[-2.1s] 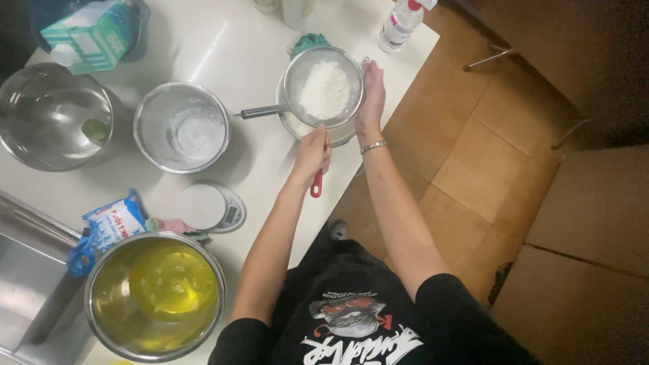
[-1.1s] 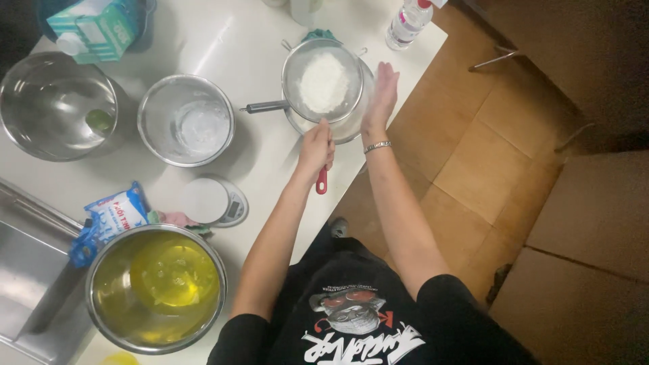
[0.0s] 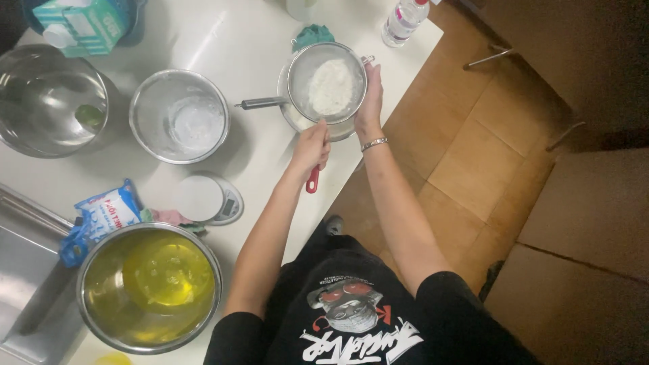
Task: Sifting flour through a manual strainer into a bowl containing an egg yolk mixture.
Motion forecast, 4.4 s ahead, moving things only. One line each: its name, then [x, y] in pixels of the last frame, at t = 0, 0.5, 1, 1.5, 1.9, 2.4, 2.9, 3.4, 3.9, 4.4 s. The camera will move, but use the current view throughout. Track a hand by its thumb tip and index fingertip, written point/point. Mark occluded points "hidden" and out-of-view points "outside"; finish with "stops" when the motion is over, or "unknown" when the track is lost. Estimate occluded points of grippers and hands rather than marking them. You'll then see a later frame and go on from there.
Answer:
mesh strainer with red handle: [327, 87] [327, 86] [323, 85] [316, 85] [329, 85] [323, 81] [318, 77] [323, 82] [334, 85] [334, 83]

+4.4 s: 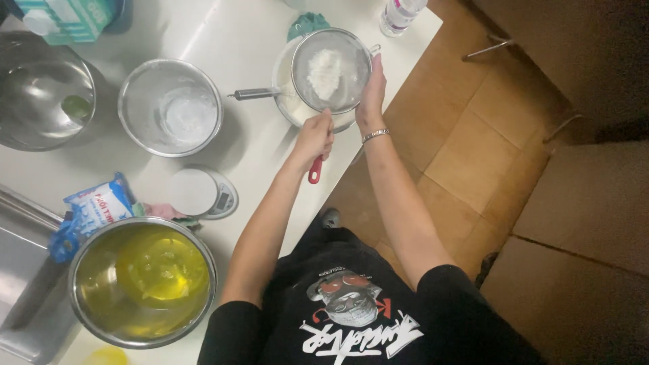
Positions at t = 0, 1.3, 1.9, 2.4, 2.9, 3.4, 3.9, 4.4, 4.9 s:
mesh strainer with red handle: [332, 75] [317, 75] [332, 76] [330, 78] [320, 69] [316, 71] [309, 69] [311, 72] [332, 79]

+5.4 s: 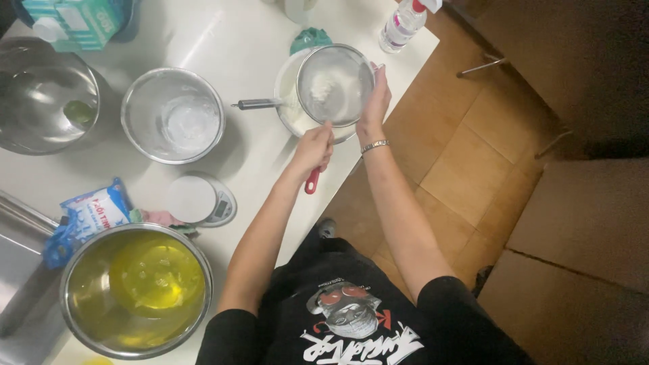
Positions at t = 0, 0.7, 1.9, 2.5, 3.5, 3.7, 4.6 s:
mesh strainer with red handle: [337, 89] [323, 86] [333, 88] [329, 82] [332, 86] stops
right hand: [386, 69]/[372, 62] [379, 74]/[380, 61] [330, 116]/[324, 100] [334, 120]/[331, 104] [332, 113]/[330, 100] [330, 116]/[325, 104] [329, 115]/[326, 95]

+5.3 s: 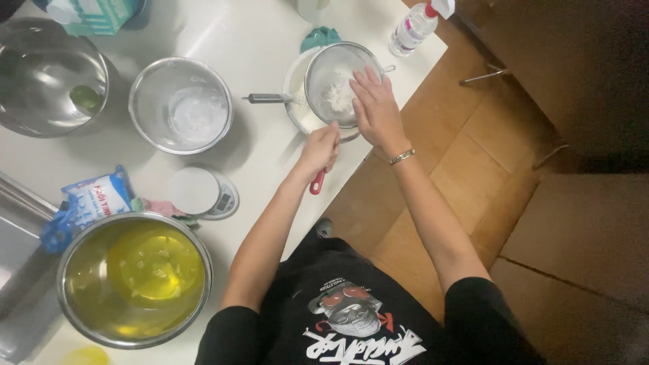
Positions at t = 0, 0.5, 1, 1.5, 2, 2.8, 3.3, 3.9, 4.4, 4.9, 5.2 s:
mesh strainer with red handle: [344, 88] [340, 81] [345, 88] [348, 89] [346, 87] [347, 89] [344, 88] [336, 87] [347, 89] [323, 83] [336, 89]
right hand: [357, 100]/[352, 81] [348, 110]/[344, 99] [342, 118]/[336, 105] [342, 117]/[332, 100] [347, 121]/[343, 103] [344, 122]/[337, 105] [347, 125]/[347, 110] [348, 123]/[351, 111] [344, 122]/[342, 104] [357, 105]/[350, 85] [361, 102]/[354, 83]

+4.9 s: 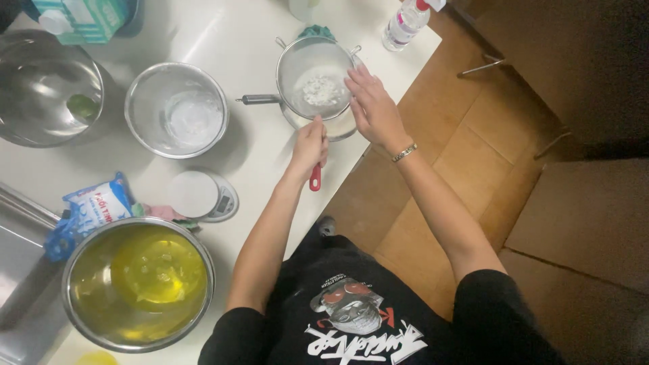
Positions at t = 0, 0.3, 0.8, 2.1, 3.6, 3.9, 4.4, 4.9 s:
mesh strainer with red handle: [316, 82] [330, 88] [328, 83] [339, 91] [344, 89] [338, 90] stops
left hand: [321, 120]/[324, 141] [321, 119]/[324, 140] [322, 117]/[326, 137] [330, 124]/[331, 146] [333, 124]/[333, 145] [326, 123]/[325, 146] stops
right hand: [351, 103]/[344, 83] [355, 100]/[348, 81] [352, 103]/[344, 86] [335, 115]/[330, 93] [341, 119]/[333, 88] [344, 135]/[327, 114] [337, 124]/[328, 95] [344, 128]/[333, 105]

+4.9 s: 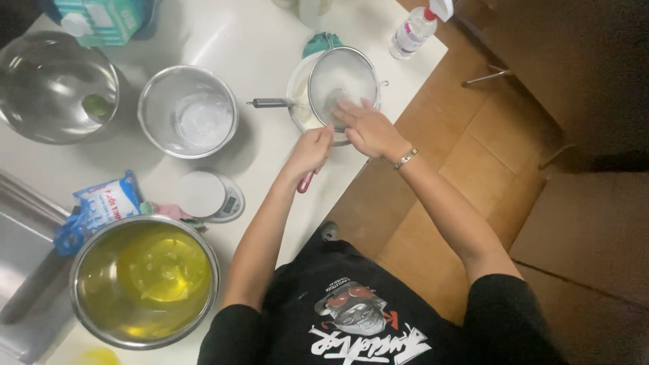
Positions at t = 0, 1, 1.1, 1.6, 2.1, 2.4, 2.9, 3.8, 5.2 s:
mesh strainer with red handle: [343, 92] [332, 81] [331, 80] [195, 99] [83, 166] [74, 173] [77, 154] [313, 101] [325, 103]
small flour-dusted steel bowl: [189, 112] [189, 112] [189, 112] [189, 112] [185, 127] [209, 143] [225, 152] [346, 57] [350, 62]
left hand: [330, 127]/[328, 149] [325, 121]/[328, 143] [326, 121]/[329, 143] [223, 158]/[242, 172] [133, 207]/[158, 217] [126, 209]/[152, 218] [132, 200]/[157, 213] [313, 134]/[317, 152] [321, 127]/[325, 143]
right hand: [349, 131]/[339, 109] [384, 99]/[383, 92] [381, 99]/[379, 100] [322, 115]/[322, 124] [212, 141]/[213, 144] [239, 141]/[238, 145] [259, 151]/[258, 158] [394, 87]/[402, 92] [385, 101]/[399, 111]

